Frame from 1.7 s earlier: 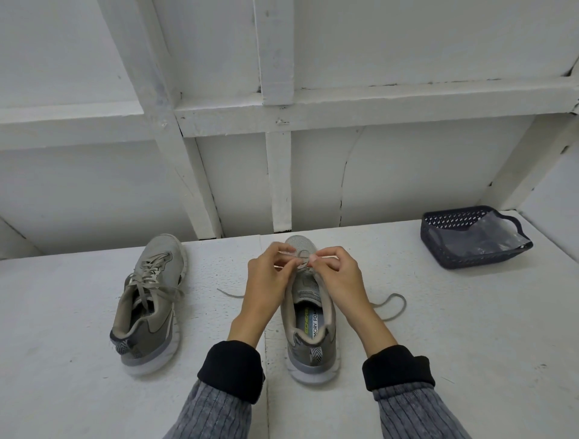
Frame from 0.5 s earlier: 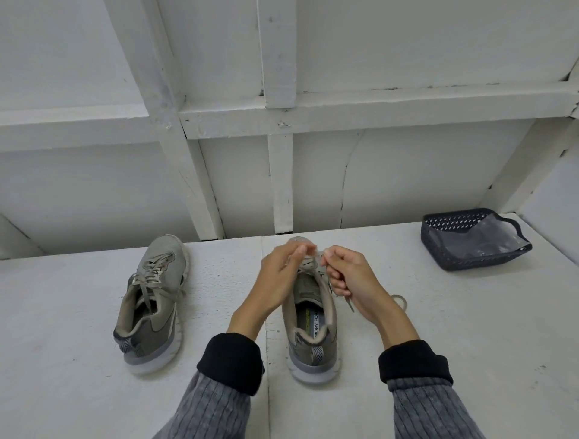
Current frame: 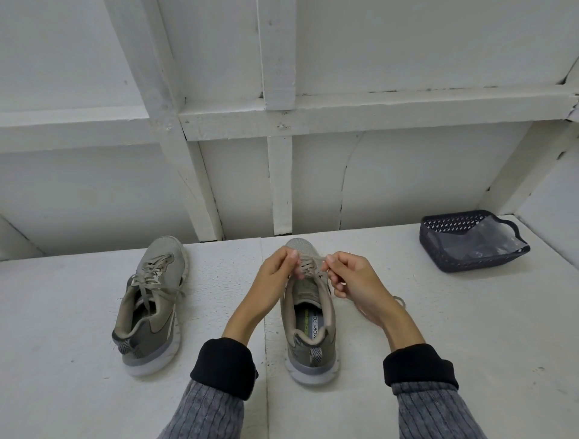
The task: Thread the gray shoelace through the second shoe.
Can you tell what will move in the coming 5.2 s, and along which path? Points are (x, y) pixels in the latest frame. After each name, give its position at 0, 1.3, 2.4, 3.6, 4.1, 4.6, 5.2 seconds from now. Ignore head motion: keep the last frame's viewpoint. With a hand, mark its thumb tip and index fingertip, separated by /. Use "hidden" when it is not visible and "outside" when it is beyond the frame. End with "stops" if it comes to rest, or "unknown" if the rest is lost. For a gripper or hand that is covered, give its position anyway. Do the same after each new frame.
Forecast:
gray shoelace: (310, 265) (313, 273) (327, 277) stops
left hand: (298, 251)/(302, 267) (306, 268)/(307, 266) (302, 276)/(296, 272) (293, 279)/(293, 270) stops
right hand: (326, 256)/(322, 272) (327, 271)/(323, 281) (373, 284)/(370, 285) (340, 263)/(337, 268) (340, 272)/(337, 285) (344, 272)/(344, 283) (336, 277)/(332, 277)

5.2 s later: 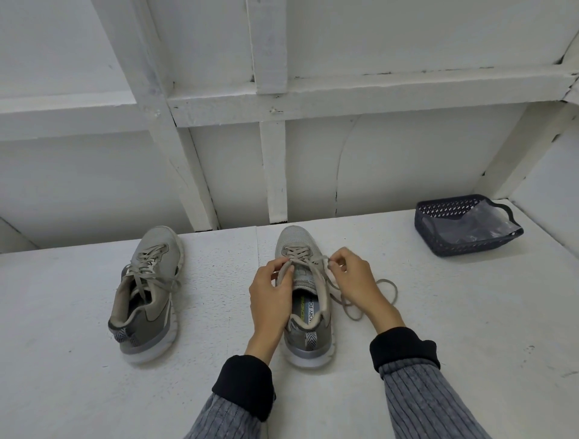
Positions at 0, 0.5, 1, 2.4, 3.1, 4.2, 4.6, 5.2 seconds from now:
gray shoelace: (318, 263) (307, 259) (308, 256) (307, 253) (296, 260) (294, 260) (291, 262) (296, 259)
left hand: (290, 264)/(292, 257) (297, 251)/(301, 250) (285, 250)/(299, 260) (275, 252)/(276, 255) (284, 261)/(286, 265) (279, 260)/(285, 264) (248, 267)/(250, 272) (276, 262)/(279, 270)
right hand: (331, 263)/(327, 263) (305, 248)/(306, 242) (317, 247)/(315, 250) (336, 238)/(333, 240) (303, 256)/(300, 254) (290, 260)/(291, 260) (303, 265)/(307, 253) (308, 269)/(317, 268)

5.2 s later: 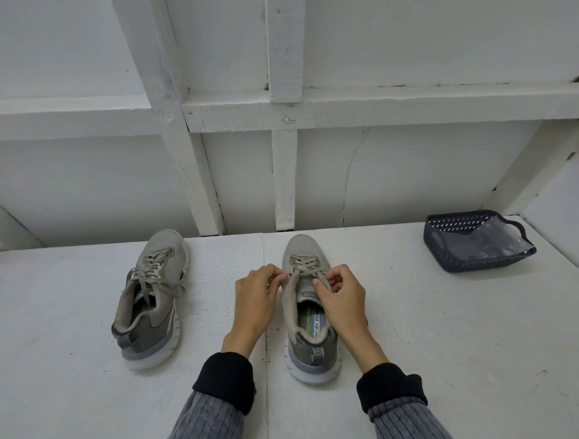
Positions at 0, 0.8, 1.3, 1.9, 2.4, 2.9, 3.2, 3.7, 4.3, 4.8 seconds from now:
gray shoelace: (303, 269) (296, 270) (306, 269) (305, 267) (306, 268) (309, 264) (309, 265) (314, 265) stops
left hand: (282, 272)/(285, 279) (243, 286)/(251, 279) (277, 272)/(281, 283) (287, 246)/(300, 247) (298, 264)/(306, 261) (260, 254)/(263, 254) (261, 267)/(263, 261) (300, 254)/(304, 269) (313, 260)/(323, 271) (314, 268)/(316, 271)
right hand: (315, 280)/(324, 279) (313, 276)/(324, 278) (338, 278)/(333, 283) (337, 260)/(334, 261) (313, 261)/(317, 259) (349, 242)/(344, 259) (360, 247)/(344, 257) (335, 254)/(333, 268) (325, 259)/(325, 262) (333, 273)/(327, 281)

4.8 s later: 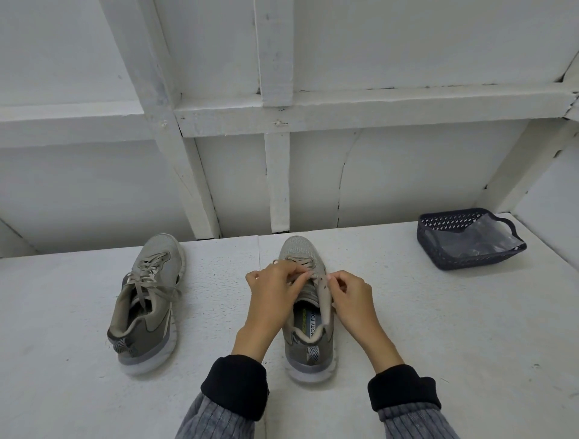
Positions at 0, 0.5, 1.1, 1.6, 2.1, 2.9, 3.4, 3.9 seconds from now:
gray shoelace: (308, 270) (308, 267) (305, 263) (306, 266) (318, 277) stops
left hand: (309, 268)/(311, 271) (314, 272)/(312, 282) (313, 275)/(313, 281) (315, 276)/(318, 276) (295, 284)/(289, 276) (291, 286)/(294, 274) (289, 285)/(289, 275) (292, 282)/(289, 281)
right hand: (328, 273)/(322, 281) (330, 276)/(322, 283) (324, 274)/(317, 286) (329, 277)/(325, 279) (360, 294)/(363, 284) (362, 285)/(365, 297) (338, 311)/(338, 304) (343, 277)/(340, 277)

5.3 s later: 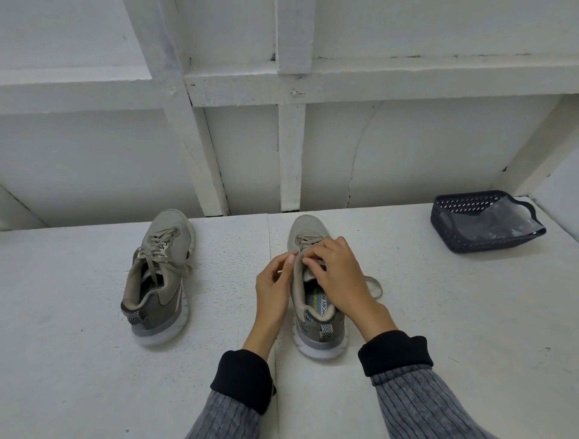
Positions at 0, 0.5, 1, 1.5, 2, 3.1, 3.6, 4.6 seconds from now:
gray shoelace: (308, 245) (307, 253) (311, 253) (311, 251) (313, 252) (319, 251) (318, 249) (323, 250)
left hand: (292, 257)/(299, 254) (244, 267)/(247, 272) (258, 262)/(265, 266) (293, 257)/(301, 260) (273, 262)/(281, 270) (312, 249)/(320, 247) (259, 252)/(263, 252) (314, 246)/(319, 256)
right hand: (304, 256)/(301, 254) (322, 265)/(334, 246) (324, 266)/(346, 256) (339, 260)/(333, 266) (345, 264)/(341, 269) (325, 256)/(327, 247) (366, 235)/(359, 254) (341, 248)/(337, 248)

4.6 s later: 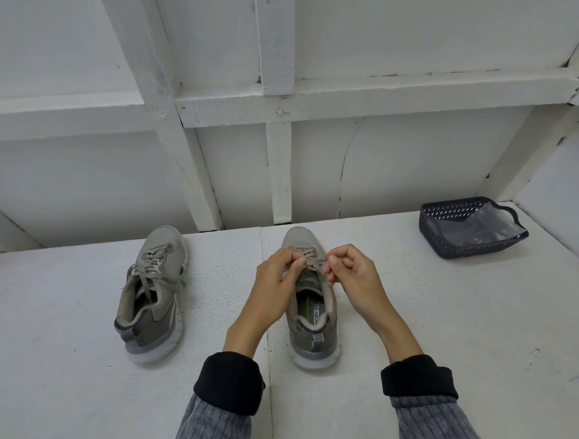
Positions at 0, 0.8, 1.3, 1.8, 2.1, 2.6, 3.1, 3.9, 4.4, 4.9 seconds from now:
gray shoelace: (312, 261) (310, 261) (309, 259) (308, 259) (306, 257) (315, 263) (313, 264) (317, 268) (326, 278) (326, 279)
left hand: (303, 257)/(308, 266) (304, 265)/(309, 264) (309, 269)/(310, 268) (315, 273)/(314, 276) (313, 275)/(307, 284) (309, 275)/(310, 267) (299, 277)/(291, 271) (295, 278)/(294, 268) (288, 269)/(287, 258) (290, 270)/(288, 261)
right hand: (329, 258)/(325, 258) (320, 272)/(322, 272) (323, 277)/(322, 277) (330, 277)/(325, 279) (326, 278)/(323, 277) (338, 271)/(336, 275) (344, 279)/(337, 274) (362, 269)/(356, 275) (357, 293)/(357, 292) (346, 304)/(340, 303)

